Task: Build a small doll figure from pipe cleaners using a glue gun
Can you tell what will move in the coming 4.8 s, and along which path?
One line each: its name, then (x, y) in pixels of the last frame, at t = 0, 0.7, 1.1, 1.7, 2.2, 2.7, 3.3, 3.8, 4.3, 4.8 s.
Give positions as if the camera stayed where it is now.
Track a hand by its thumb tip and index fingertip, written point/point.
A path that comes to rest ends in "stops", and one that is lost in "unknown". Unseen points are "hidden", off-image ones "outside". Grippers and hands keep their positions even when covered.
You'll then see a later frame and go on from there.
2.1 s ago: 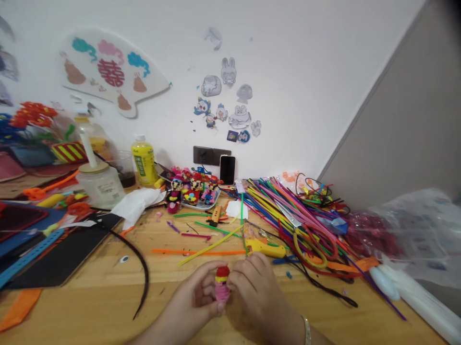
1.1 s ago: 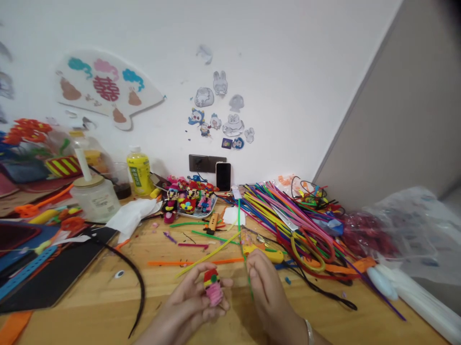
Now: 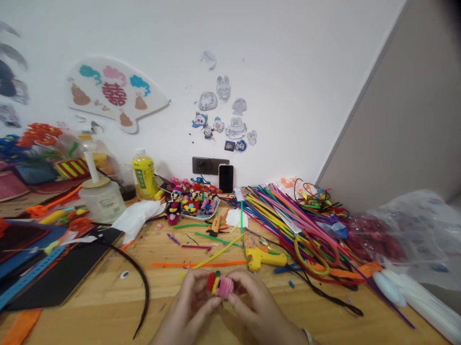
left hand: (219, 293)/(212, 280) (209, 298)/(221, 294) (208, 300)/(222, 296) (208, 301)/(223, 295) (212, 279)/(219, 271) (218, 282)/(219, 282) (221, 287)/(221, 285) (224, 295)/(230, 281) (224, 297)/(229, 282) (221, 300)/(226, 277)
right hand: (229, 296)/(221, 289) (233, 299)/(224, 289) (234, 300)/(224, 289) (233, 300)/(225, 292) (234, 291)/(225, 287) (224, 308)/(222, 292) (228, 301)/(223, 284) (234, 286)/(233, 273) (288, 241)/(286, 243) (259, 260)/(257, 261)

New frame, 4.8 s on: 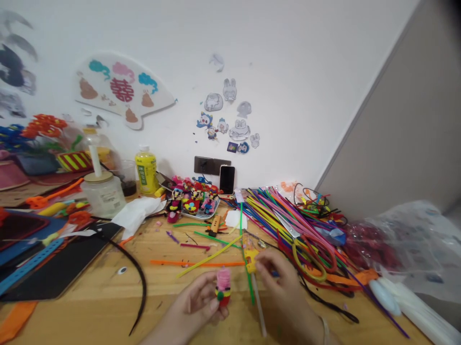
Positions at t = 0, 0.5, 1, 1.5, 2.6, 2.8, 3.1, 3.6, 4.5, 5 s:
left hand: (220, 299)/(224, 277) (223, 305)/(229, 281) (223, 307)/(228, 284) (224, 309)/(229, 286) (224, 308)/(230, 286) (224, 307)/(228, 286) (224, 305)/(227, 285) (223, 306)/(226, 286) (224, 306)/(227, 287) (224, 309)/(227, 290)
right hand: (258, 262)/(256, 263) (240, 294)/(233, 298) (241, 296)/(230, 294) (241, 300)/(230, 299) (242, 298)/(233, 301) (240, 297)/(232, 301) (239, 294)/(232, 299) (239, 293)/(232, 299) (240, 296)/(230, 301) (242, 306)/(229, 302)

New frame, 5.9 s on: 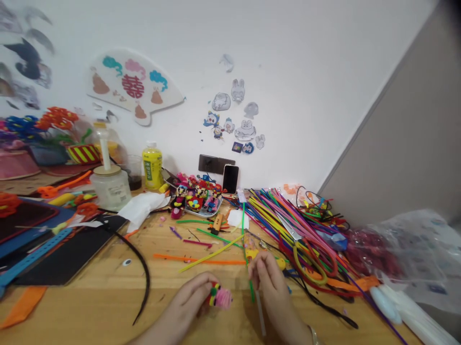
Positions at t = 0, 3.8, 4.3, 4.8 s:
small pink, yellow and red pipe cleaner doll: (220, 297) hidden hidden (194, 268)
right hand: (253, 259)/(252, 270) (281, 226)/(275, 223) (271, 222)/(273, 221) (278, 236)/(273, 234)

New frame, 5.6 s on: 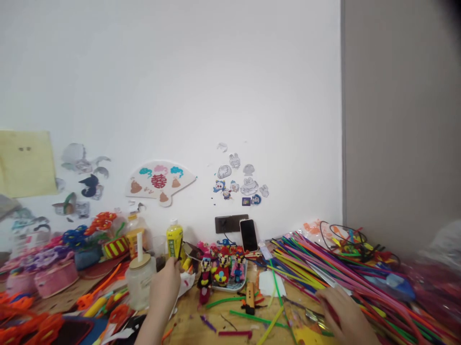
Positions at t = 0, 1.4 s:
right hand: (323, 303)/(316, 300) (257, 310)/(263, 329)

